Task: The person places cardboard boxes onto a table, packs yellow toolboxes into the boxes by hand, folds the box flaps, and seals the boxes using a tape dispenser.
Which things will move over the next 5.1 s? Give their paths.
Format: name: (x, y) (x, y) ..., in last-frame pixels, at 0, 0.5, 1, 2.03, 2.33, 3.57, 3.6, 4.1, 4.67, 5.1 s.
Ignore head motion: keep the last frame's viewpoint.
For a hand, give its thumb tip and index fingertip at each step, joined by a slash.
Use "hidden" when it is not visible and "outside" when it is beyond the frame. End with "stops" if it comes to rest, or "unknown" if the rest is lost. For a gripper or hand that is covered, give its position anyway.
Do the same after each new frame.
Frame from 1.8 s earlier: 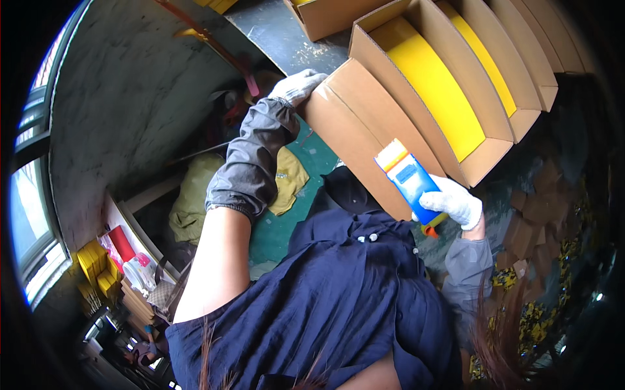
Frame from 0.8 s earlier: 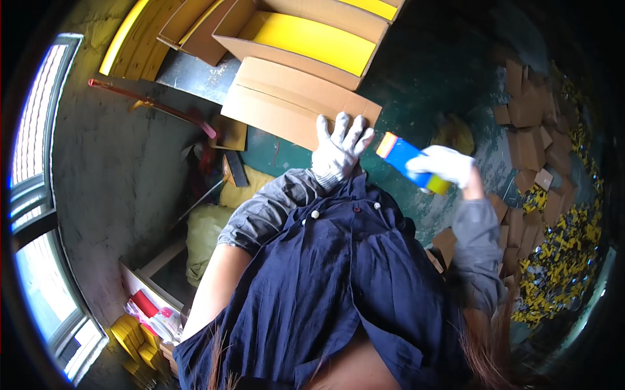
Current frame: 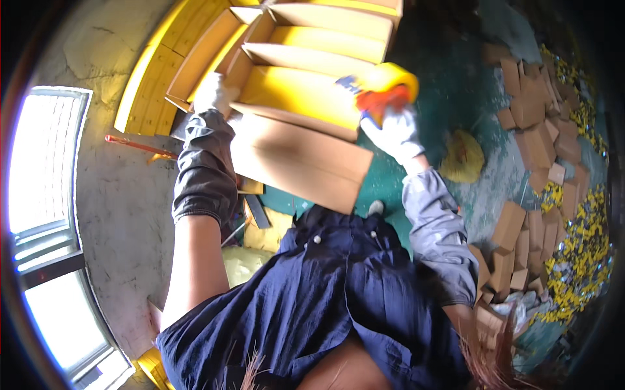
blue and orange tape dispenser: (381, 93) (389, 75) (376, 68) (309, 83) (323, 84) (390, 149) (393, 147) (370, 42) (406, 20) (375, 28)
cardboard box with yellow toolbox inside: (322, 41) (322, 41) (322, 41) (322, 41) (322, 41) (322, 41) (322, 41) (318, 48) (333, 53) (324, 54)
left hand: (232, 87)/(218, 72) (282, 103)/(274, 57) (289, 102)/(281, 60) (251, 78)/(257, 79) (242, 88)/(242, 100) (362, 133)/(365, 124) (365, 137)/(367, 133) (274, 56)/(268, 49) (320, 49)/(317, 12) (324, 59)/(317, 42)
right hand: (363, 126)/(381, 102) (359, 109)/(360, 85) (383, 85)/(376, 67) (323, 80)/(320, 91) (329, 76)/(335, 93) (375, 138)/(388, 143) (383, 138)/(393, 147) (369, 67)/(381, 49) (391, 55)/(393, 32) (389, 29)/(381, 32)

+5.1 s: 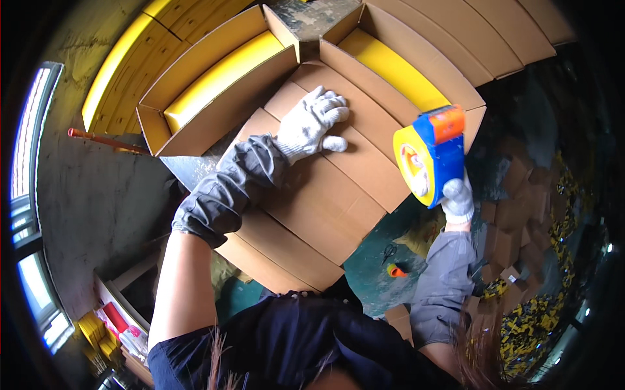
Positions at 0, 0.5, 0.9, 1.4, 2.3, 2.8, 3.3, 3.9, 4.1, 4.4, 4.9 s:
blue and orange tape dispenser: (432, 156) (400, 149) (372, 125) (370, 125) (423, 223) (420, 98) (505, 101) (443, 105) (439, 98) (428, 86) (432, 93)
left hand: (348, 146)/(351, 114) (375, 115)/(379, 109) (279, 65)/(276, 67) (290, 94)/(287, 72) (381, 193)/(392, 182) (342, 77)/(341, 54) (377, 86)/(401, 45) (434, 76)/(423, 75) (417, 69)/(413, 71) (338, 39)/(337, 43) (356, 71)/(358, 44)
right hand: (448, 183)/(433, 155) (410, 163)/(397, 151) (382, 131)/(374, 137) (378, 114)/(374, 129) (419, 209)/(417, 216) (417, 129)/(431, 112) (510, 133)/(492, 104) (456, 126)/(440, 120) (454, 119)/(437, 113) (444, 87)/(430, 99) (446, 93)/(437, 108)

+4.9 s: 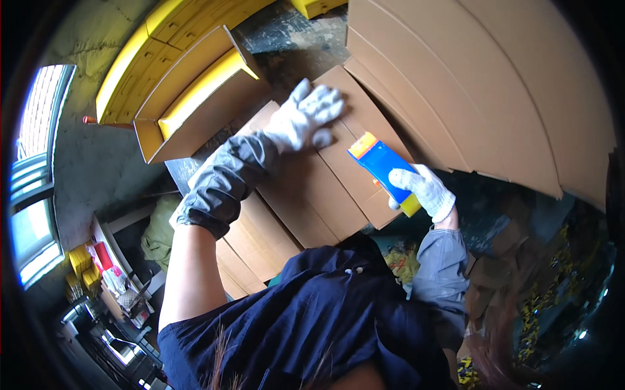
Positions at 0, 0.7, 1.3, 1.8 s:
blue and orange tape dispenser: (385, 171) (390, 230) (428, 259) (425, 254)
cardboard box with yellow toolbox inside: (200, 95) (200, 95) (191, 98) (213, 168)
left hand: (325, 119)/(334, 90) (393, 208)/(408, 194) (189, 115)/(181, 108) (207, 228)/(202, 213)
right hand: (395, 178)/(389, 184) (393, 216)/(399, 221) (447, 263)/(437, 253) (443, 255)/(417, 249)

